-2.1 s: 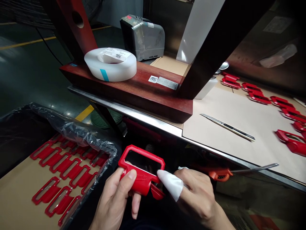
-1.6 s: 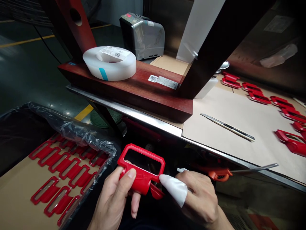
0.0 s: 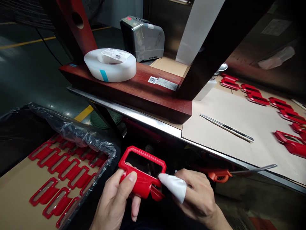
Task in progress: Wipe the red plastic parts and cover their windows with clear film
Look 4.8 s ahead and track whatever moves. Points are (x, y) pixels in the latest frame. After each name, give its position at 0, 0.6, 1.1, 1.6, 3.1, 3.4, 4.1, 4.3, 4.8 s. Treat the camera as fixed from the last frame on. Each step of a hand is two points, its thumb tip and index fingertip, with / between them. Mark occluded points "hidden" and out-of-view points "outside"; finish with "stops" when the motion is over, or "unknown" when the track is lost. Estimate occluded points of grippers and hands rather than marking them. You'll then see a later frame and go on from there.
red plastic part with window: (142, 172) (141, 172) (144, 171) (147, 170) (145, 171) (147, 172) (156, 179) stops
white wiping cloth: (174, 186) (174, 185) (173, 199) (155, 185) (168, 195) (192, 186) (187, 203) (176, 199) (174, 202)
left hand: (138, 170)/(138, 192) (137, 170)/(138, 192) (138, 169)/(143, 188) (144, 171)/(148, 188) (141, 173)/(146, 188) (141, 174)/(149, 185) (153, 180)/(153, 193) (154, 181)/(154, 195) (156, 181)/(156, 194)
right hand: (175, 192)/(163, 180) (177, 186)/(163, 176) (174, 201)/(162, 190) (157, 193)/(158, 194) (171, 197)/(163, 200) (192, 190)/(175, 178) (194, 209)/(179, 209) (182, 209)/(174, 208) (183, 206)/(172, 214)

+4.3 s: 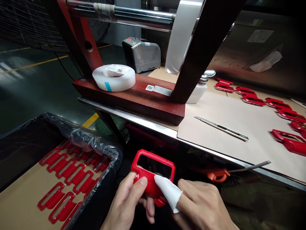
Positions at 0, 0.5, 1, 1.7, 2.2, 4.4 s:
white wiping cloth: (169, 191) (167, 194) (167, 188) (169, 200) (205, 182) hidden
left hand: (150, 175)/(151, 188) (151, 174)/(152, 188) (151, 175)/(152, 189) (152, 176)/(153, 193) (153, 176)/(157, 192) unknown
right hand: (173, 198)/(168, 200) (175, 196)/(166, 204) (168, 196)/(162, 193) (173, 207)/(168, 210) (197, 191)/(188, 172) unknown

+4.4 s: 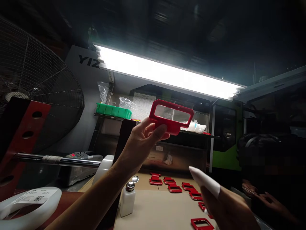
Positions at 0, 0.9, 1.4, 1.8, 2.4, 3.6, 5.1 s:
red plastic part with window: (171, 118) (167, 112) (168, 113) (165, 113) (166, 110) (172, 107) (168, 111)
white wiping cloth: hidden (210, 164) (212, 161) (211, 165) (159, 199) (169, 114) (150, 113)
left hand: (168, 125)/(171, 121) (165, 118)/(166, 118) (167, 120)/(169, 118) (163, 120)/(165, 119) (165, 118)/(166, 119) (172, 126)/(172, 120) (170, 133)/(165, 121)

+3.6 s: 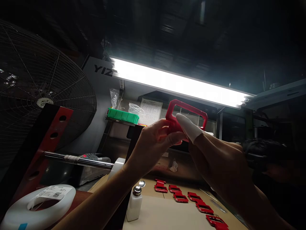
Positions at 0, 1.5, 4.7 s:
red plastic part with window: (185, 119) (182, 122) outside
white wiping cloth: (190, 128) (177, 128) outside
right hand: (192, 139)/(177, 125) (182, 136)/(168, 125) outside/(28, 216)

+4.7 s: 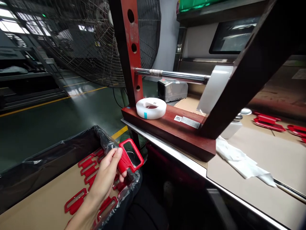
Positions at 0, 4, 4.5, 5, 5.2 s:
red plastic part with window: (129, 157) hidden hidden (173, 141) (171, 133)

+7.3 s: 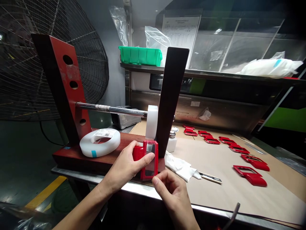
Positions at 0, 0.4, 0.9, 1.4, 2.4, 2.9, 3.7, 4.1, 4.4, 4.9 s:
slim metal utility knife: (208, 176) (208, 176) (208, 176) (208, 176) (206, 174) (213, 163) (180, 148) (168, 145) (167, 146) (165, 145)
left hand: (155, 152)/(145, 153) (154, 152)/(144, 153) (154, 151)/(144, 154) (154, 152)/(143, 154) (154, 151)/(142, 153) (152, 145)/(142, 156) (149, 146)/(139, 157) (148, 144)/(141, 157) stops
right hand: (153, 176)/(156, 189) (153, 176)/(156, 188) (153, 175)/(158, 189) (159, 186)/(147, 172) (206, 174)/(206, 176) (225, 163)/(222, 164) (202, 155)/(191, 149) (190, 149)/(178, 145) (189, 149)/(178, 145) (187, 148)/(175, 144)

